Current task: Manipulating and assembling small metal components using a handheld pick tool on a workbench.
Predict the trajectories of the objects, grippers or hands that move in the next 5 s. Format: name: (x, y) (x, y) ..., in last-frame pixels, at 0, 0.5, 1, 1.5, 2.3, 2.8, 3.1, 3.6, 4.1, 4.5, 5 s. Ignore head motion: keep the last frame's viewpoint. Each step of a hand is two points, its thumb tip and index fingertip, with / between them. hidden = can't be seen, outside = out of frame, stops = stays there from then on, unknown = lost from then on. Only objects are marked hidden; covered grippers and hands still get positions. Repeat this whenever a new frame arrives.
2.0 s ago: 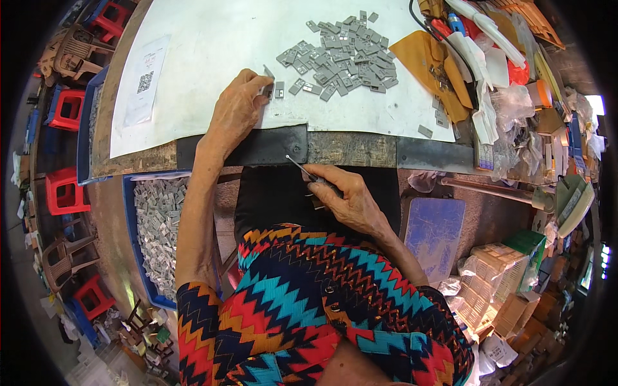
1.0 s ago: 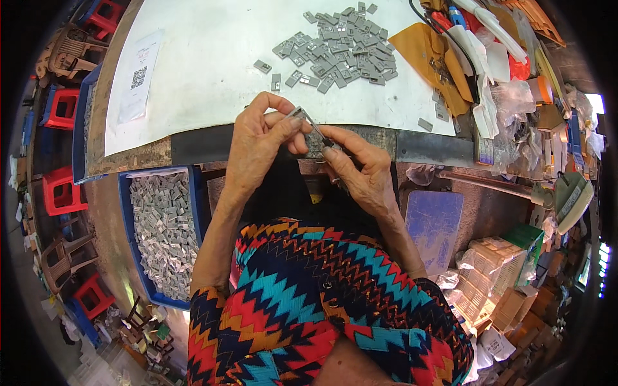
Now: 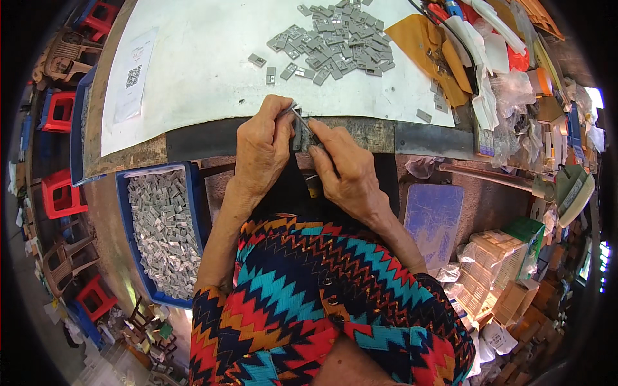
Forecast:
metal pick tool: (315, 137) (311, 139) (312, 150) (315, 157) (327, 139) (324, 142) (325, 143) (319, 145) (319, 150) (317, 156) (397, 98)
small gray metal plate: (270, 75) (270, 75) (270, 75) (268, 76) (283, 94) (298, 113) (296, 113) (297, 113) (255, 121) (225, 129) hidden
left hand: (288, 115)/(290, 104) (286, 122)/(286, 113) (253, 75)/(257, 79) (260, 81)/(272, 69) (281, 96)/(279, 91) (302, 116)/(302, 113) (299, 121)/(298, 115) (294, 124)/(296, 111) (293, 128)/(297, 114) (218, 140)/(219, 120) (148, 228)/(145, 219)
right hand: (317, 150)/(315, 125) (314, 154)/(308, 131) (311, 160)/(304, 139) (317, 167)/(310, 148) (328, 157)/(321, 134) (324, 157)/(320, 132) (324, 156)/(322, 130) (320, 158)/(315, 135) (323, 153)/(305, 142) (315, 158)/(300, 149) (383, 114)/(380, 92)

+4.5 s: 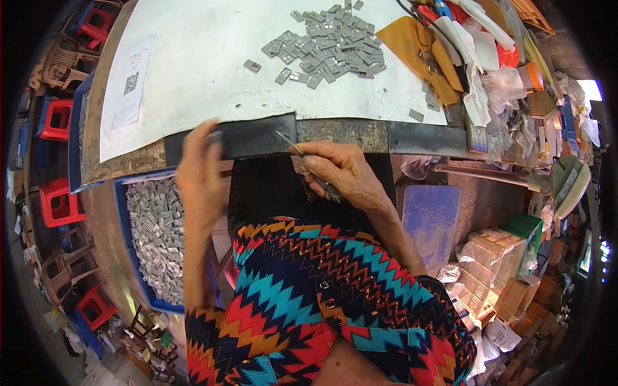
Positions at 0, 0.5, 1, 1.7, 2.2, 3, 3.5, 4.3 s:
metal pick tool: (307, 159) (384, 97) (383, 67) (367, 54) (329, 58) (355, 33) (326, 31) (387, 104)
pile of small gray metal plates: (328, 45) (328, 45) (328, 45) (324, 57) (281, 72) (278, 76) (283, 73) (270, 67)
left hand: (209, 149)/(209, 129) (144, 239)/(141, 230) (302, 16)/outside (350, 33)/(354, 21) (297, 52)/(299, 36) (296, 31)/(301, 21) (266, 43)/(280, 29) (320, 103)/(331, 99)
right hand: (305, 162)/(290, 153) (370, 114)/(366, 92) (360, 80)/(383, 49) (352, 79)/(369, 46) (317, 81)/(324, 48) (357, 46)/(352, 26) (325, 45)/(320, 27) (372, 113)/(374, 91)

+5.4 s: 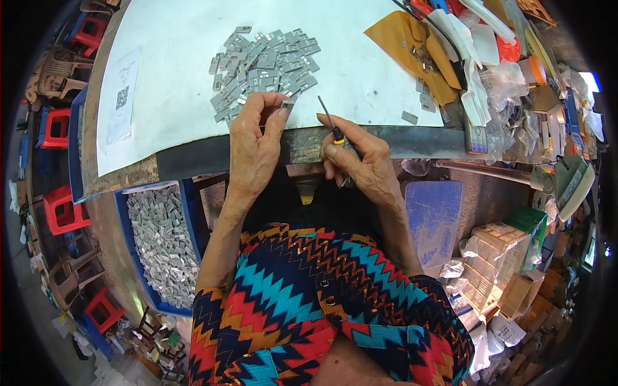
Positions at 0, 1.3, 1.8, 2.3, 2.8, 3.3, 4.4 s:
metal pick tool: (337, 134) (302, 174) (291, 167) (297, 171) (319, 167) (305, 174) (311, 169)
small gray metal plate: (287, 104) (269, 146) (271, 148) hidden hidden hidden hidden
left hand: (282, 113)/(281, 101) (269, 152)/(273, 150) (269, 157)/(269, 150) (275, 158)/(274, 151) (237, 118)/(246, 114) (263, 118)/(269, 110) (265, 153)/(266, 131)
right hand: (329, 149)/(322, 120) (305, 190)/(298, 162) (304, 190)/(293, 162) (303, 192)/(297, 164) (317, 181)/(310, 154) (308, 188)/(297, 165) (309, 186)/(303, 159)

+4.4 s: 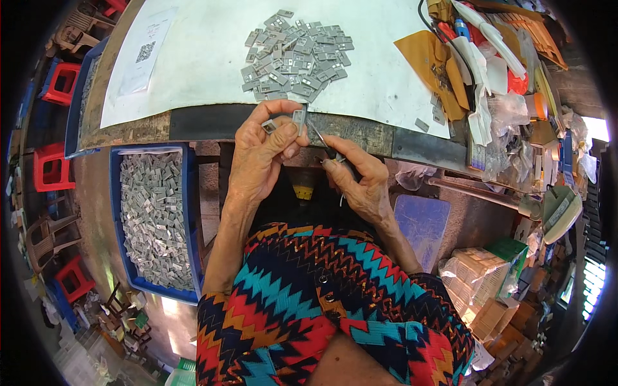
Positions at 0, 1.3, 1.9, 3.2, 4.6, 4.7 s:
metal pick tool: (330, 152) (325, 149) (321, 162) (317, 163) (299, 176) (299, 177)
small gray metal plate: (298, 121) (299, 141) (296, 136) (294, 136) hidden hidden
left hand: (295, 125)/(296, 107) (294, 136)/(308, 129) (295, 139)/(303, 129) (295, 146)/(296, 133) (132, 198)/(128, 187) (141, 179)/(138, 168)
right hand: (325, 168)/(324, 141) (324, 164)/(320, 141) (325, 177)/(318, 149) (324, 180)/(317, 154) (300, 191)/(294, 169) (302, 192)/(295, 170)

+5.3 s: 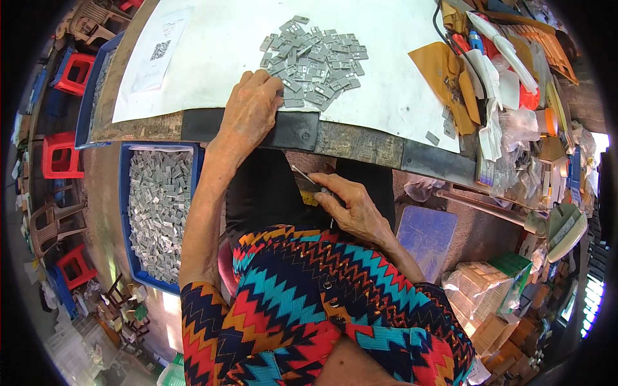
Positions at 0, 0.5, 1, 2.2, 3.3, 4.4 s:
metal pick tool: (317, 185) (322, 178) (327, 177) (333, 170) (322, 177) (316, 172)
small gray metal plate: hidden (287, 88) (282, 120) (300, 144) (295, 148) (272, 130)
left hand: (277, 99)/(280, 89) (278, 96)/(279, 86) (275, 120)/(284, 106) (303, 149)/(307, 138) (295, 156)/(293, 150) (273, 138)/(276, 120)
right hand: (318, 197)/(313, 177) (321, 190)/(315, 169) (328, 185)/(321, 163) (335, 184)/(327, 160) (322, 191)/(318, 167) (317, 185)/(311, 167)

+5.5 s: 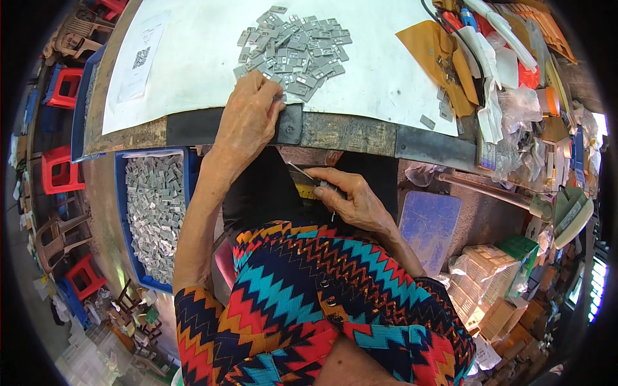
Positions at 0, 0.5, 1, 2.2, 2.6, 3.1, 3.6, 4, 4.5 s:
metal pick tool: (315, 180) (322, 176) (308, 157) (302, 166) (300, 161) (306, 176) (309, 175) (308, 177) (302, 182)
small gray metal plate: hidden (262, 92) (278, 123) (279, 134) (262, 128) hidden hidden hidden hidden
left hand: (278, 102)/(279, 92) (264, 96)/(264, 96) (273, 127)/(281, 118) (278, 143)/(275, 136) (262, 132)/(264, 118) (246, 72)/(258, 69) (275, 78)/(265, 70) (279, 79)/(263, 72) (272, 79)/(256, 80)
right hand: (316, 193)/(309, 176) (319, 188)/(309, 166) (309, 171)/(302, 145) (303, 178)/(296, 156) (301, 170)/(291, 158) (306, 185)/(296, 170) (309, 182)/(298, 169) (309, 183)/(297, 172) (304, 190)/(294, 178)

